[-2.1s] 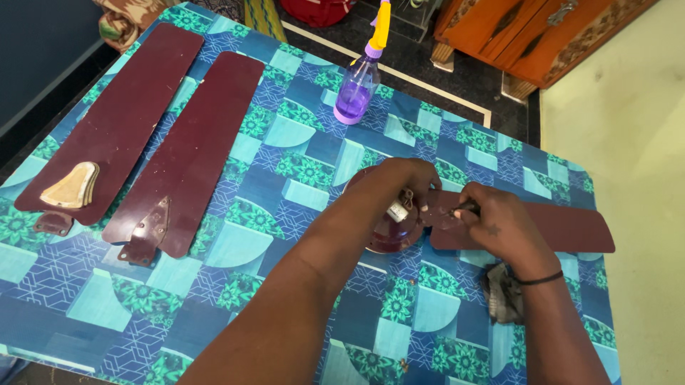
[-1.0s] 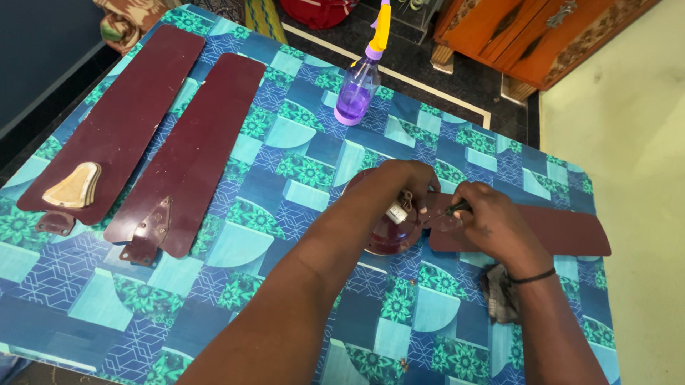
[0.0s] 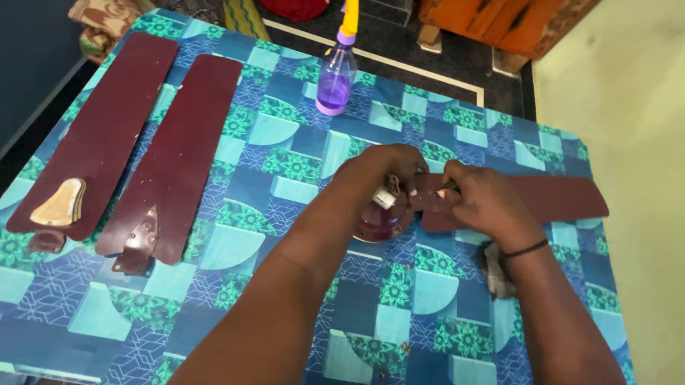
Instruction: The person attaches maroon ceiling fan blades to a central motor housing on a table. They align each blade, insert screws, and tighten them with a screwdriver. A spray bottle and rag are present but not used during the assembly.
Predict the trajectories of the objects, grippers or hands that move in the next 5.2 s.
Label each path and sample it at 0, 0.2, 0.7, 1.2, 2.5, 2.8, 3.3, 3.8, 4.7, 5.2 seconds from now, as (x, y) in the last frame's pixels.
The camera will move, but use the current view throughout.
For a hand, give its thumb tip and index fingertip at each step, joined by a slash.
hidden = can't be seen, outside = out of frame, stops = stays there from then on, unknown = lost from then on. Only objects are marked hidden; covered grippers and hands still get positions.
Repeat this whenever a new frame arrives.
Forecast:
maroon fan blade: (524, 200) (522, 200) (528, 204) (526, 208) (515, 198) (513, 198) (495, 179) (472, 145) (428, 114) (416, 110)
green-handled screwdriver: (447, 187) (450, 188) (460, 192) (463, 193) (475, 203) (483, 209) (481, 236) (460, 270) stops
left hand: (407, 197)/(424, 178) (405, 197)/(422, 178) (408, 201)/(426, 184) (408, 201)/(427, 182) (406, 199)/(421, 183) (406, 199)/(417, 181) (406, 193)/(415, 164) (401, 184)/(403, 155) (392, 172)/(381, 159) (386, 173)/(375, 162)
right hand: (442, 194)/(449, 183) (447, 195)/(452, 184) (451, 199)/(458, 189) (450, 199)/(461, 192) (460, 208)/(470, 199) (465, 210)/(473, 205) (477, 241)/(489, 235) (457, 274)/(469, 275) (447, 285)/(458, 284) (445, 287)/(455, 282)

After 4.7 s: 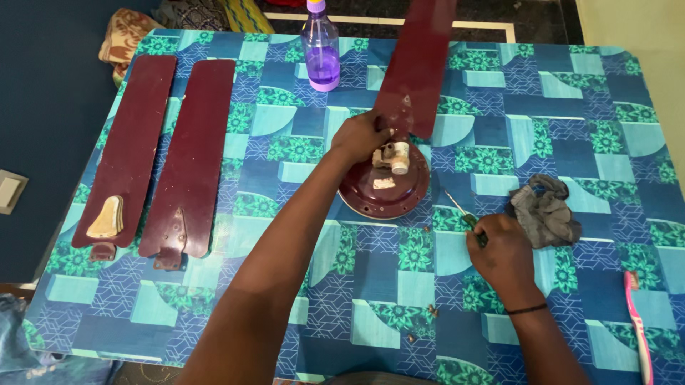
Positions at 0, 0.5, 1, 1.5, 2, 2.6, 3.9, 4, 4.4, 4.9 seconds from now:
maroon fan blade: (416, 62) (401, 61) (386, 61) (372, 63) (367, 64) stops
small metal screw: (426, 229) (426, 229) (426, 229) (426, 229) (426, 230) (432, 230) (430, 179) (427, 178) stops
left hand: (392, 132)/(380, 122) (384, 135)/(374, 127) (372, 136)/(372, 128) (369, 139)/(367, 132) (368, 140)/(366, 131) (338, 162)/(330, 146) (343, 194)/(332, 168) stops
right hand: (468, 234)/(478, 231) (463, 236)/(472, 229) (444, 240)/(445, 229) (427, 240)/(428, 227) (427, 237)/(427, 228) (431, 235)/(431, 227) (436, 182)/(433, 174) (436, 180)/(431, 173) (437, 177)/(427, 174) (427, 181)/(429, 173)

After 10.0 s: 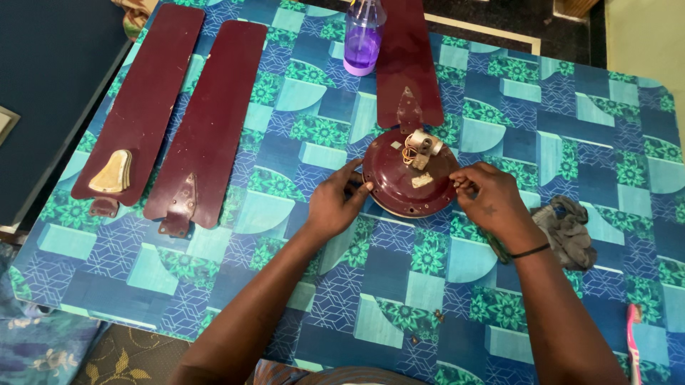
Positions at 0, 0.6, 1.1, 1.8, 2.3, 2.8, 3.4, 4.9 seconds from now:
grey rag: (564, 232) (564, 232) (564, 232) (564, 232) (564, 232) (563, 236) (565, 238) (269, 269)
small metal screw: (454, 181) (458, 185) (448, 234) (452, 281) (446, 288) hidden hidden hidden
left hand: (370, 187)/(358, 157) (369, 186)/(357, 157) (420, 242)/(429, 224) (443, 290)/(453, 280) (443, 298)/(452, 287) (454, 312)/(472, 277) (453, 311)/(469, 283) (278, 271)/(273, 221)
right hand: (458, 189)/(452, 177) (460, 194)/(459, 183) (461, 239)/(460, 233) (449, 285)/(446, 282) (447, 286)/(440, 287) (543, 251)/(553, 244) (576, 249)/(579, 241) (468, 298)/(465, 289)

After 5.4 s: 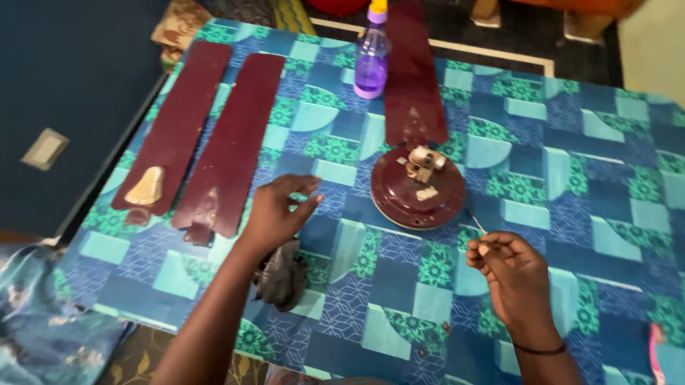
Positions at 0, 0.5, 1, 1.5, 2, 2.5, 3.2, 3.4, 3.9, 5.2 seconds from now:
maroon fan blade: (234, 144) (251, 119) (248, 131) (251, 131) (205, 86) (423, 71) (600, 206) (614, 222) (641, 224) (614, 250)
left hand: (320, 198)/(315, 179) (259, 127)/(240, 114) (241, 141)/(225, 133) (220, 130)/(221, 127) (155, 59)/(169, 58) (368, 54)/(373, 34) (586, 269)/(609, 257) (562, 279)/(587, 265) (527, 229)/(550, 213) (446, 149)/(437, 144)
right hand: (483, 249)/(482, 240) (308, 166)/(307, 164) (268, 165)/(267, 166) (272, 163)/(271, 165) (275, 132)/(274, 128) (440, 188)/(438, 178) (637, 220)/(620, 214) (654, 245)/(648, 254) outside (563, 242)/(567, 250)

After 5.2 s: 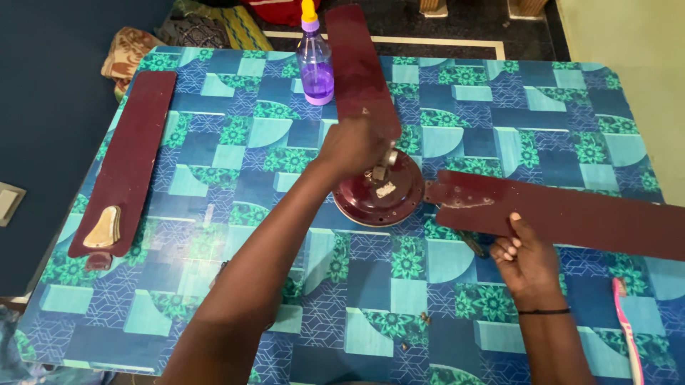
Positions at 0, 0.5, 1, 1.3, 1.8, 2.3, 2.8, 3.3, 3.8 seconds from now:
maroon fan blade: (557, 215) (547, 228) (544, 228) (541, 227) (539, 231) (539, 227) (539, 219) (538, 214) (535, 223)
left hand: (389, 144)/(382, 141) (383, 154)/(385, 151) (385, 154)/(381, 142) (372, 176)/(355, 137) (378, 222)/(349, 145) (388, 218)/(353, 141) (413, 185)/(407, 184) (411, 186)/(420, 181) (413, 185)/(419, 179)
right hand: (515, 215)/(520, 222) (507, 225)/(510, 231) (503, 225)/(506, 228) (502, 225)/(504, 228) (503, 228)/(505, 232) (500, 225)/(502, 232) (498, 220)/(499, 226) (499, 215)/(502, 223) (489, 230)/(495, 239)

